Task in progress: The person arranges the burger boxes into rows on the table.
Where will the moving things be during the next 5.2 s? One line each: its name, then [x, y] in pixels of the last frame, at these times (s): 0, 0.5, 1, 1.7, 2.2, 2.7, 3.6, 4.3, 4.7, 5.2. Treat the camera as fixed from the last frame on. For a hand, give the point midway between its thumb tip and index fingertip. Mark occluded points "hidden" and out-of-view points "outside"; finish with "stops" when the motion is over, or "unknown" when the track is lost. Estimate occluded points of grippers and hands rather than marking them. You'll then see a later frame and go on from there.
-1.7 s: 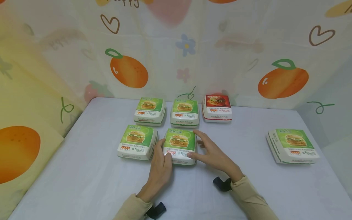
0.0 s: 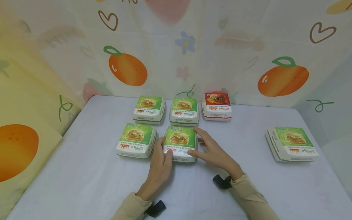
red burger box: [217, 106] [217, 106] [217, 106] [217, 106] [217, 106] [217, 106] [217, 106] [220, 109] [222, 111] [223, 113]
left hand: [165, 142] [164, 142] [171, 138] [197, 125] [207, 119] [210, 117] [205, 117] [209, 120] [209, 123] [210, 124]

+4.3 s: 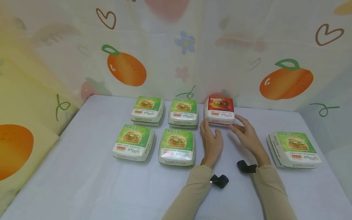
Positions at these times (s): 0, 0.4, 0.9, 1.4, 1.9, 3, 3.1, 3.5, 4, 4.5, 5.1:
right hand: [228, 120] [230, 124] [231, 126] [232, 125] [232, 126] [231, 126] [231, 126] [230, 126] [231, 126] [230, 126] [237, 124]

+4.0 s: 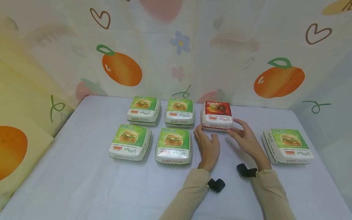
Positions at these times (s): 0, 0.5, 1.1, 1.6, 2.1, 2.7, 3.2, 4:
left hand: [205, 128] [205, 128] [203, 128] [210, 124] [232, 130] [251, 143] [261, 148] [266, 150]
right hand: [227, 124] [226, 125] [232, 122] [239, 121] [260, 125] [293, 132] [307, 136] [294, 141]

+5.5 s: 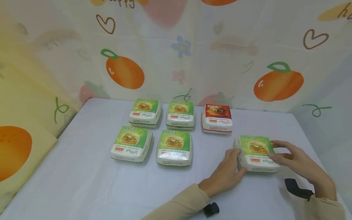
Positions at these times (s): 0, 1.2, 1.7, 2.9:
green burger box: [257, 153] [236, 152] [225, 151] [221, 150]
left hand: [240, 157] [219, 156] [210, 151] [206, 151]
right hand: [266, 147] [244, 147] [234, 146] [229, 146]

